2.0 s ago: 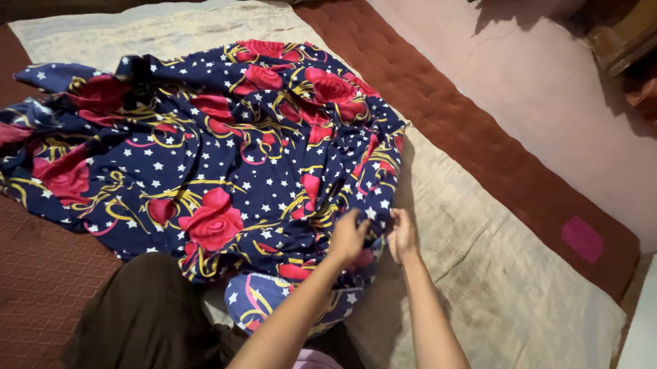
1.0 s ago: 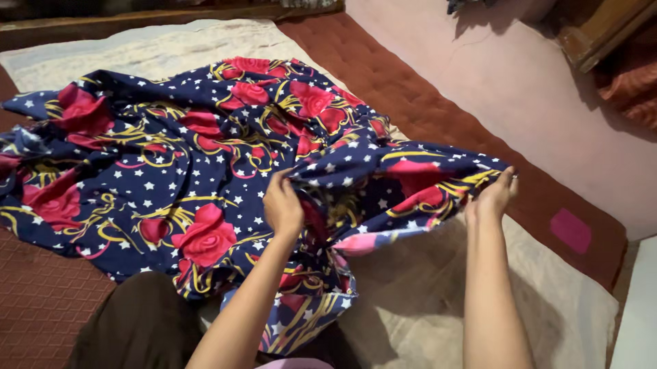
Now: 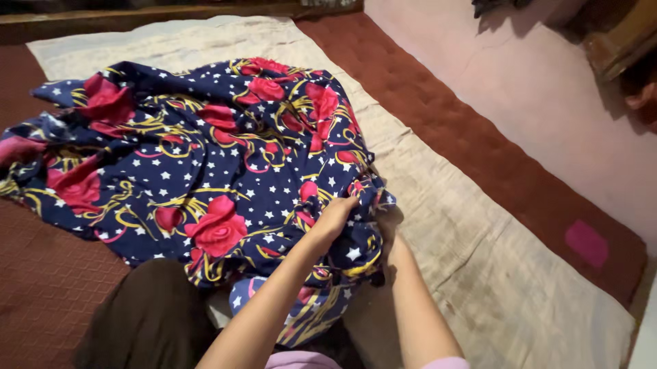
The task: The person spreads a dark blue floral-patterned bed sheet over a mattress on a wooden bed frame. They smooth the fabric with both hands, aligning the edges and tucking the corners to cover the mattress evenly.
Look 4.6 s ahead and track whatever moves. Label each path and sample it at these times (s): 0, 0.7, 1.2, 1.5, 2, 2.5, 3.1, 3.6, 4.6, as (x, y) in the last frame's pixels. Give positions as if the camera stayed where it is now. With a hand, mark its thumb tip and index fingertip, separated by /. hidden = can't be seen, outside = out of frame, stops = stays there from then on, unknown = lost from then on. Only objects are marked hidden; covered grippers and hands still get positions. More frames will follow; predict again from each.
dark blue floral bed sheet: (234, 166) (232, 179) (227, 171) (229, 168) (225, 171) (230, 168) (226, 172) (232, 169) (245, 159)
left hand: (355, 203)/(362, 220) (323, 208)/(312, 209) (369, 204)/(390, 175) (361, 183)/(371, 166) (406, 208)/(406, 197) (404, 187)/(420, 178) (420, 204)/(427, 189) (374, 208)/(368, 196) (348, 147)/(355, 150)
right hand: (371, 206)/(355, 212) (448, 133)/(438, 132) (375, 203)/(376, 203) (386, 203)/(392, 188) (425, 203)/(426, 190) (457, 214)/(459, 199) (454, 226)/(462, 210) (499, 198)/(511, 192) (513, 225)/(512, 215)

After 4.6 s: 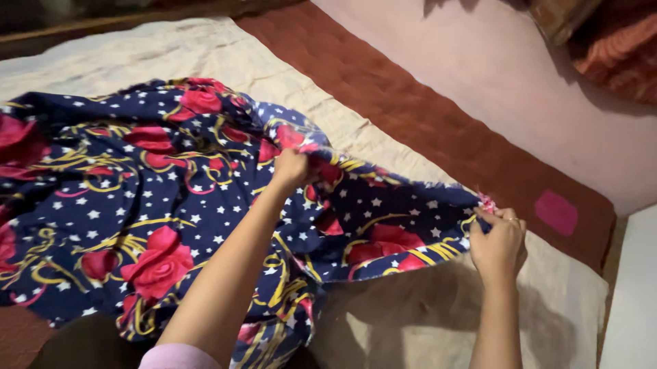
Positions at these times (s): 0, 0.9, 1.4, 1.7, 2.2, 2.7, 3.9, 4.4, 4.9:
dark blue floral bed sheet: (185, 193) (177, 195) (176, 202) (176, 214) (167, 205) (163, 220) (153, 232) (143, 241) (131, 227)
left hand: (302, 161)/(310, 163) (323, 261)/(323, 243) (325, 268)/(329, 251) (324, 270)/(314, 261) (354, 291)/(341, 241) (350, 277)/(342, 269) (257, 282)/(255, 262) (160, 258)/(159, 238) (55, 280)/(72, 270)
right hand: (477, 225)/(475, 213) (361, 281)/(364, 274) (353, 246)/(348, 241) (459, 203)/(456, 195) (359, 244)/(351, 242) (420, 217)/(403, 207) (288, 293)/(279, 258) (363, 183)/(366, 183) (317, 246)/(325, 190)

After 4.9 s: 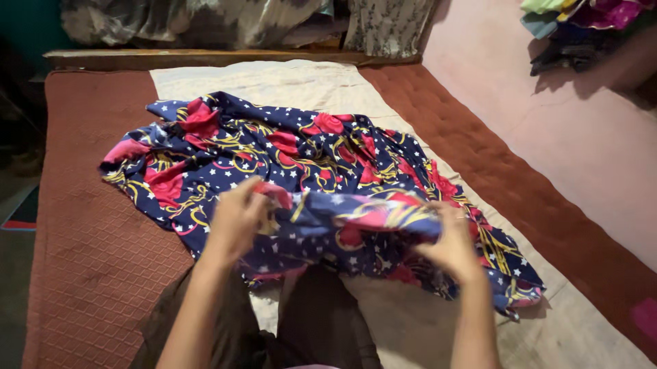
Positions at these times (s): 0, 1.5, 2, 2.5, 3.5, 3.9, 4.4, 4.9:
dark blue floral bed sheet: (303, 182) (307, 182) (305, 189) (314, 186) (306, 198) (305, 199) (301, 196) (306, 204)
left hand: (262, 198)/(268, 197) (362, 239)/(365, 210) (367, 228)/(371, 218) (378, 265)/(382, 253) (316, 277)/(320, 265) (327, 289)/(337, 255) (202, 213)/(212, 194) (183, 253)/(196, 241)
right hand: (417, 244)/(436, 201) (416, 224)/(412, 212) (467, 259)/(486, 237) (459, 287)/(450, 274) (488, 297)/(465, 307) (343, 289)/(345, 266) (444, 310)/(442, 322) (271, 263)/(268, 263)

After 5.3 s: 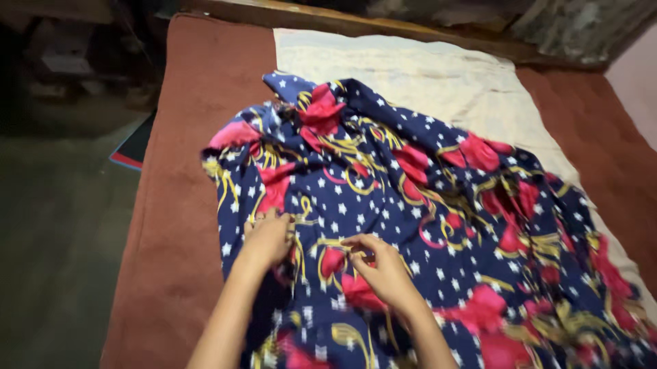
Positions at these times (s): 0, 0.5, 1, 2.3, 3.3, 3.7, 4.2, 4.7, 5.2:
dark blue floral bed sheet: (411, 241) (379, 172) (355, 150) (394, 162) (374, 182) (364, 149) (391, 183) (388, 172) (374, 152)
left hand: (289, 243)/(290, 218) (314, 102)/(302, 77) (300, 110)/(288, 102) (307, 98)/(293, 85) (313, 65)/(315, 59) (298, 9)/outside (336, 156)/(344, 147) (333, 139)/(337, 140) (250, 50)/(247, 51)
right hand: (353, 258)/(345, 245) (367, 101)/(374, 83) (362, 125)/(365, 115) (369, 119)/(370, 113) (409, 168)/(422, 166) (478, 43)/(490, 24) (401, 151)/(405, 128) (451, 116)/(447, 108) (521, 68)/(505, 61)

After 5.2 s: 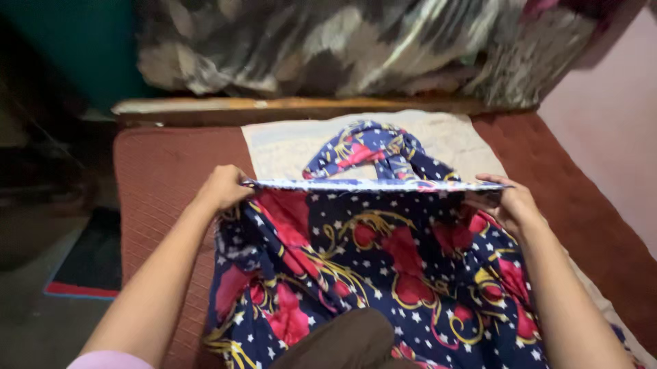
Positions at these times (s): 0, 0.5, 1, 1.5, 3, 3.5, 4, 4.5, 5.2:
dark blue floral bed sheet: (385, 272) (357, 271) (335, 230) (335, 210) (332, 198) (307, 185) (293, 176) (314, 185) (358, 195)
left hand: (252, 189)/(247, 187) (173, 189)/(176, 175) (190, 149)/(189, 148) (193, 177)/(181, 157) (111, 133)/(94, 129) (124, 136)/(123, 135) (150, 122)/(136, 117) (175, 170)/(158, 152) (197, 219)/(177, 190)
right hand: (494, 184)/(479, 178) (465, 184)/(508, 153) (386, 180)/(424, 144) (304, 189)/(297, 162) (356, 132)/(362, 126) (349, 119)/(353, 121) (322, 129)/(327, 113) (298, 147)/(303, 135) (263, 231)/(260, 225)

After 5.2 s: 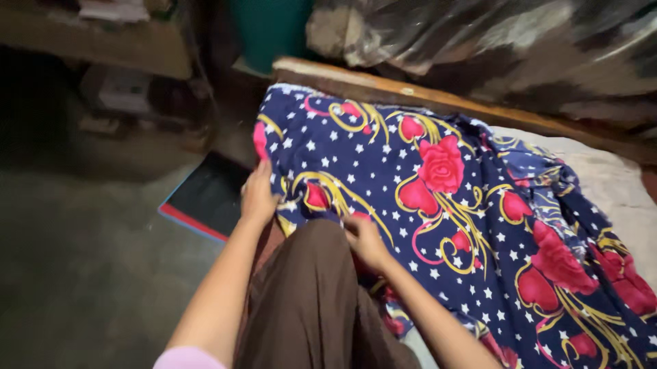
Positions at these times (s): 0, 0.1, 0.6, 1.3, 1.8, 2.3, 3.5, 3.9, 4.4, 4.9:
dark blue floral bed sheet: (452, 225) (453, 224) (423, 195) (380, 158) (383, 168) (385, 175) (381, 179) (387, 175) (419, 193) (442, 208)
left hand: (278, 199)/(267, 166) (263, 175)/(265, 143) (262, 120)/(261, 118) (265, 74)/(261, 74) (286, 95)/(279, 88) (286, 85)/(285, 102) (249, 112)/(249, 128) (256, 118)/(255, 127) (287, 165)/(280, 146) (270, 163)/(271, 160)
right hand: (339, 233)/(337, 225) (335, 219)/(338, 213) (369, 158)/(360, 164) (375, 96)/(379, 94) (361, 110)/(366, 106) (361, 111)/(367, 121) (352, 114)/(369, 116) (361, 123)/(373, 113) (350, 192)/(353, 185) (307, 236)/(308, 230)

